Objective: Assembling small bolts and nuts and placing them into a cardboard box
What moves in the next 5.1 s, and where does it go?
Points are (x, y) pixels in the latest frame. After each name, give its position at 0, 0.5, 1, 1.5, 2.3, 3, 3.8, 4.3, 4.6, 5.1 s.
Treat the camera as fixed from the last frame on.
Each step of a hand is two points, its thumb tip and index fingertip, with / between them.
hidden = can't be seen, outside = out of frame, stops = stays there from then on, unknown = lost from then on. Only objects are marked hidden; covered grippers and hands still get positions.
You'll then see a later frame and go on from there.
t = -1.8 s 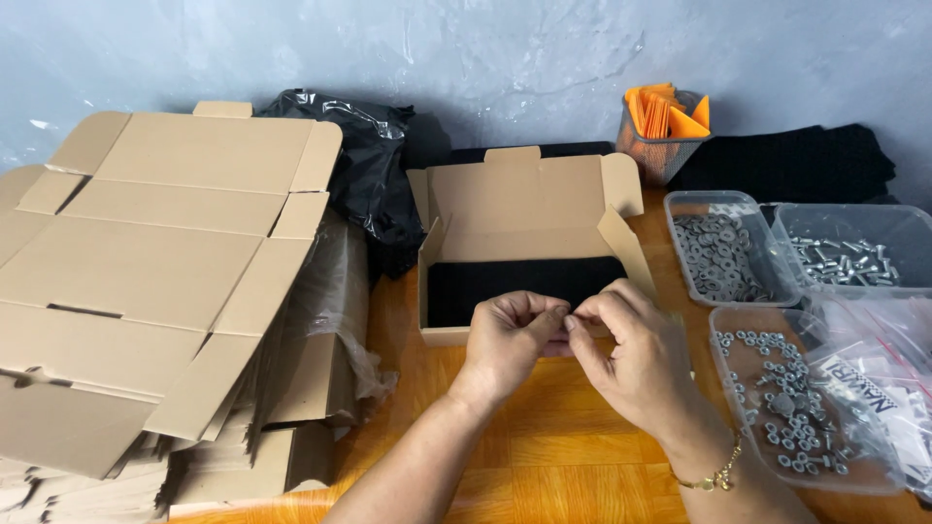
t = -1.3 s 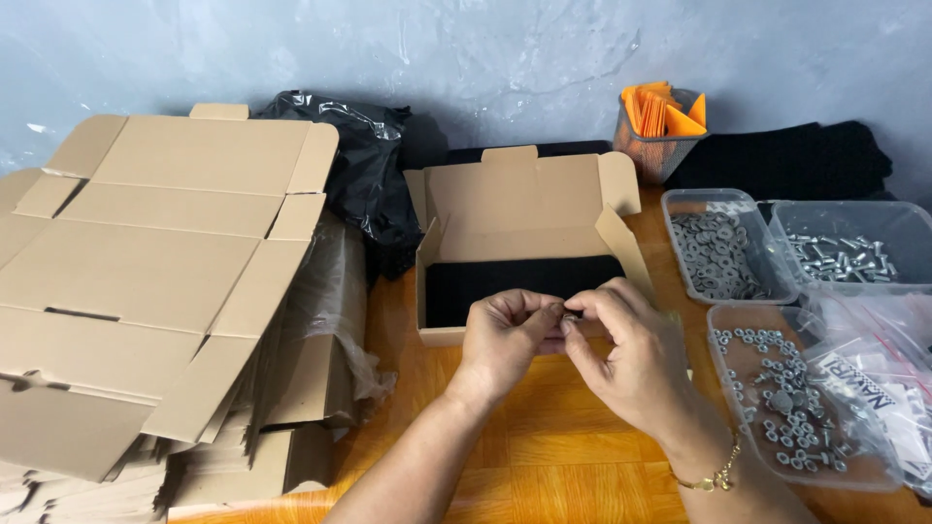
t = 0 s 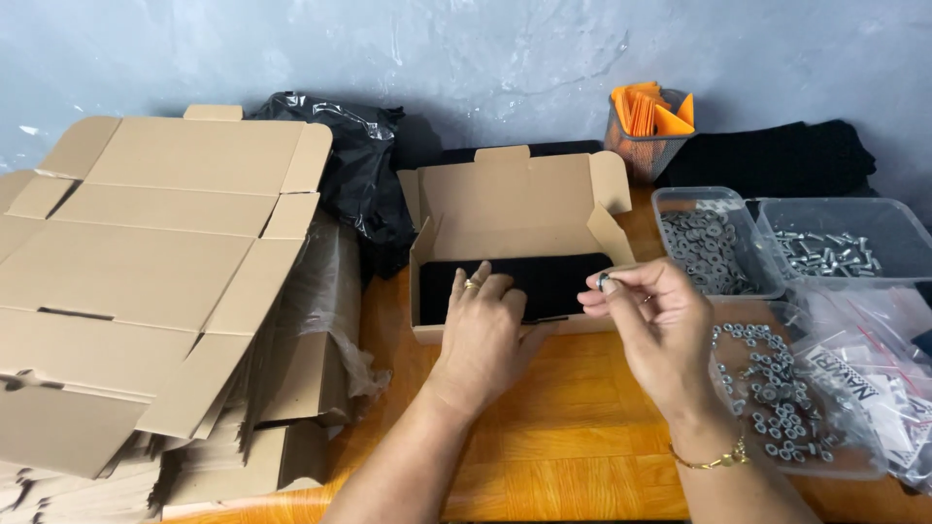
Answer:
open cardboard box with black insert: (517, 250) (515, 274) (514, 273) (517, 274) (523, 275) (526, 276) (522, 274) stops
silver bolt with washer and nut: (603, 281) (590, 289) (581, 315) hidden hidden hidden hidden hidden hidden (527, 301)
silver bolt: hidden hidden hidden hidden hidden hidden hidden hidden (827, 253) (559, 326)
left hand: (552, 327)/(521, 301) (553, 370)/(538, 350) (523, 366)/(524, 354) (519, 361)/(512, 347) (565, 336)/(539, 311) (565, 315)/(554, 311) (563, 315)/(551, 313) (564, 319)/(553, 313) (566, 319)/(558, 315) (572, 323)/(583, 327)
right hand: (608, 286)/(607, 282) (584, 287)/(591, 274) (576, 326)/(569, 309) (525, 284)/(522, 292) (660, 287)/(651, 263) (717, 293)/(727, 288) (820, 233)/(834, 243) (803, 263)/(794, 260) (810, 230)/(812, 219) (568, 345)/(574, 354)

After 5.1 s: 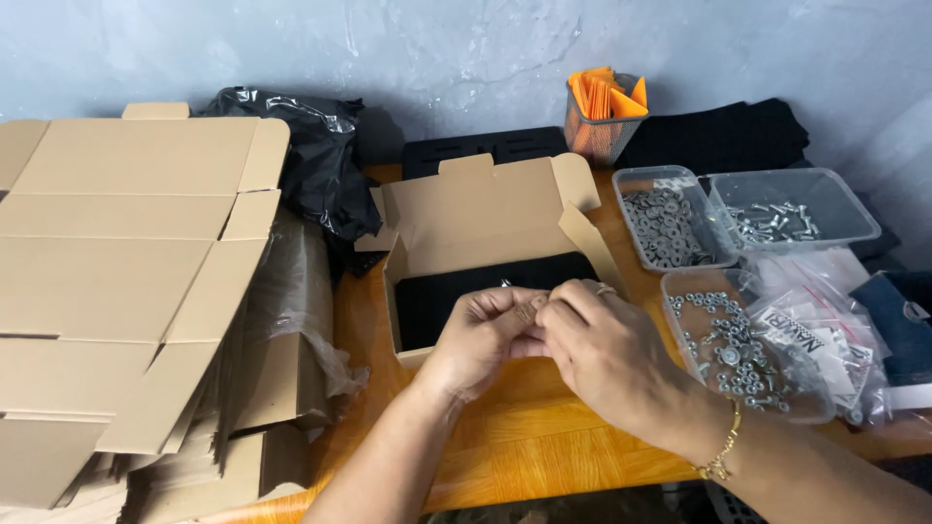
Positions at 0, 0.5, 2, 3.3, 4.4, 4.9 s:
silver bolt: (536, 304) (527, 284) (527, 285) (557, 318) (546, 314) (549, 312)
flat metal washer: hidden hidden (672, 218) (566, 330) (550, 315) (552, 314)
left hand: (549, 301)/(558, 304) (525, 289)/(525, 280) (523, 292)/(528, 283) (541, 324)/(553, 308) (535, 308)/(555, 297) (539, 313)/(554, 295)
right hand: (546, 323)/(552, 331) (656, 226)/(658, 219) (669, 219)/(666, 217) (579, 338)/(574, 323) (560, 325)/(566, 311) (556, 322)/(562, 311)

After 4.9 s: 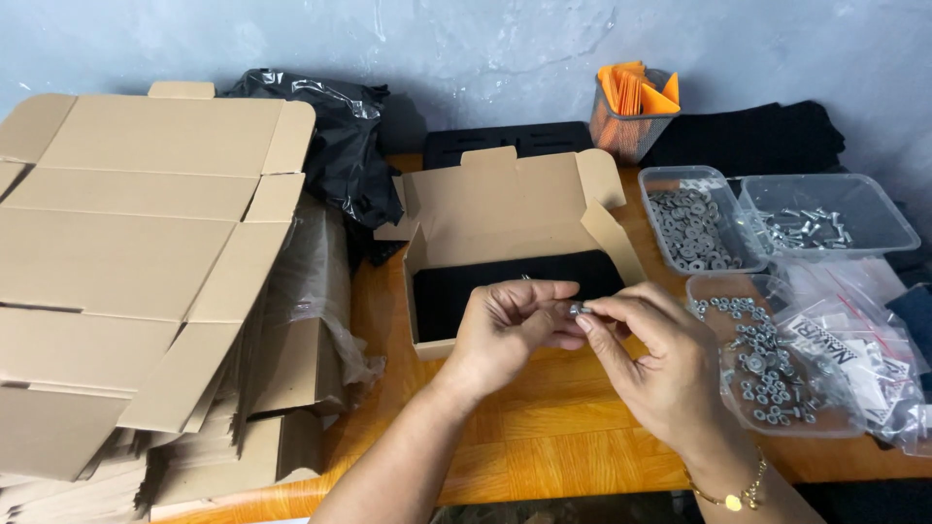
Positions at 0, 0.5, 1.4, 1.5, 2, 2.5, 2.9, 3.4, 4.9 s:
silver bolt: (572, 309) (572, 313) (577, 329) (577, 331) (571, 330) (564, 312) (562, 311) (564, 311) hidden
flat metal washer: (577, 310) (576, 313) (583, 329) (582, 332) (574, 331) (567, 314) (565, 313) (566, 313) hidden
left hand: (563, 309)/(578, 291) (571, 308)/(580, 295) (573, 320)/(585, 318) (576, 327)/(585, 316) (567, 323)/(587, 322) (558, 308)/(572, 301) (556, 307)/(570, 299) (557, 309)/(570, 300) (530, 296)/(537, 287)
right hand: (583, 319)/(589, 307) (578, 320)/(582, 303) (591, 333)/(587, 325) (597, 333)/(590, 325) (772, 380)/(729, 342) (732, 350)/(714, 328) (750, 352)/(743, 360) (714, 348)/(711, 352) (546, 301)/(534, 298)

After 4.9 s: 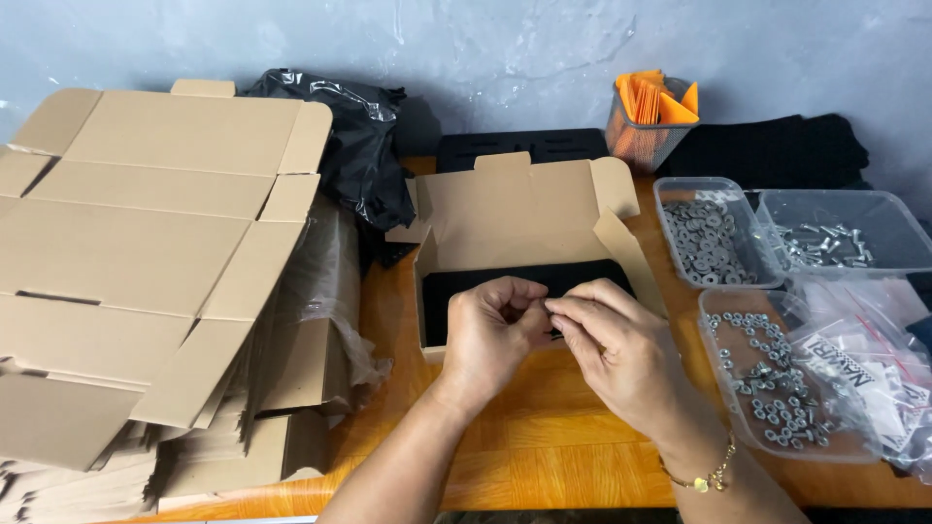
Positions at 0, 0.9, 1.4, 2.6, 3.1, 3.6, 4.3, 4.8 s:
left hand: (539, 305)/(547, 296) (548, 314)/(555, 309) (547, 315)/(555, 310) (548, 316)/(555, 312) (547, 320)/(555, 313) (549, 316)/(556, 315) (558, 321)/(559, 321) (559, 321)/(556, 322)
right hand: (555, 311)/(543, 308) (564, 332)/(558, 314) (567, 330)/(566, 321) (567, 332)/(563, 322) (570, 331)/(568, 331) (568, 329)/(562, 318) (559, 339)/(560, 316) (564, 340)/(565, 329)

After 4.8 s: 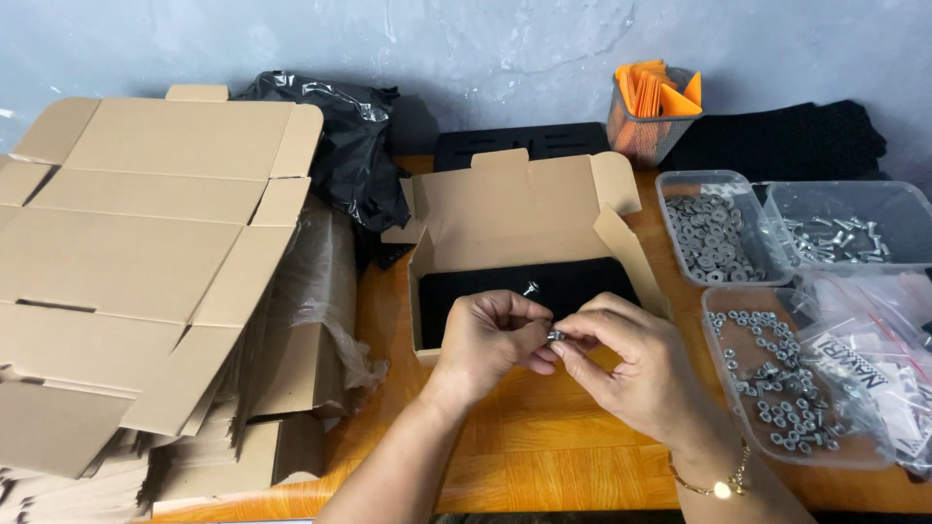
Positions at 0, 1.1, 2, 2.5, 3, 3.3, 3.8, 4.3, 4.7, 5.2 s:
small silver nut: (559, 336) (602, 328) hidden hidden (557, 325) stops
left hand: (554, 323)/(551, 323) (551, 324)/(550, 310) (551, 323)/(564, 307) (548, 313)/(554, 308) (547, 309)/(547, 305) (547, 312)/(547, 310) (544, 307)/(544, 307) (544, 309)/(544, 310) (547, 311)/(545, 313) (546, 311)/(546, 303)
right hand: (555, 344)/(556, 332) (556, 347)/(556, 321) (606, 303)/(582, 289) (582, 318)/(581, 306) (555, 334)/(553, 316) (555, 332)/(549, 317) (555, 336)/(547, 317) (552, 334)/(557, 329) (552, 333)/(549, 322) (553, 335)/(543, 329)

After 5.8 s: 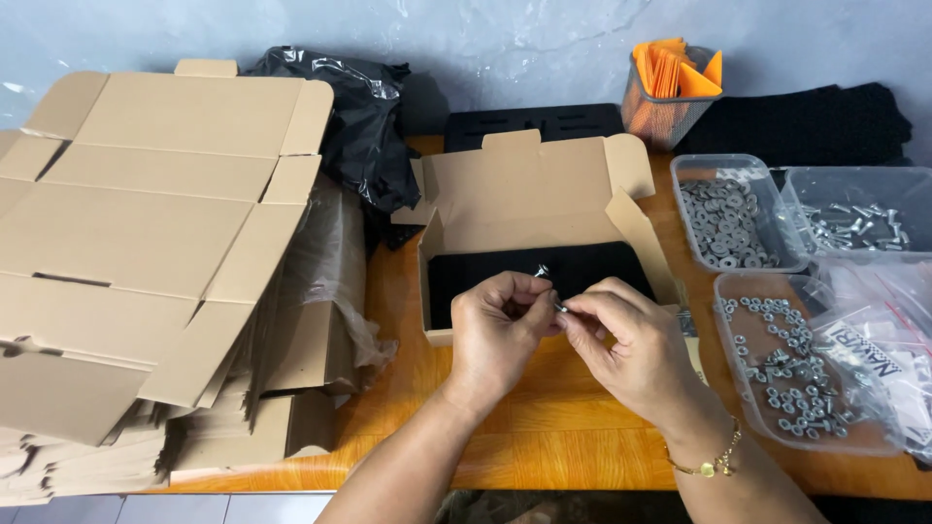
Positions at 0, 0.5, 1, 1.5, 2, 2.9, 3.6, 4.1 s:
right hand: (560, 313)/(565, 312) (573, 299)/(576, 318) (576, 294)/(574, 305) (563, 317)/(567, 306) (563, 317)/(560, 307) (564, 311)/(587, 333) (562, 317)/(567, 304) (563, 315)/(576, 307)

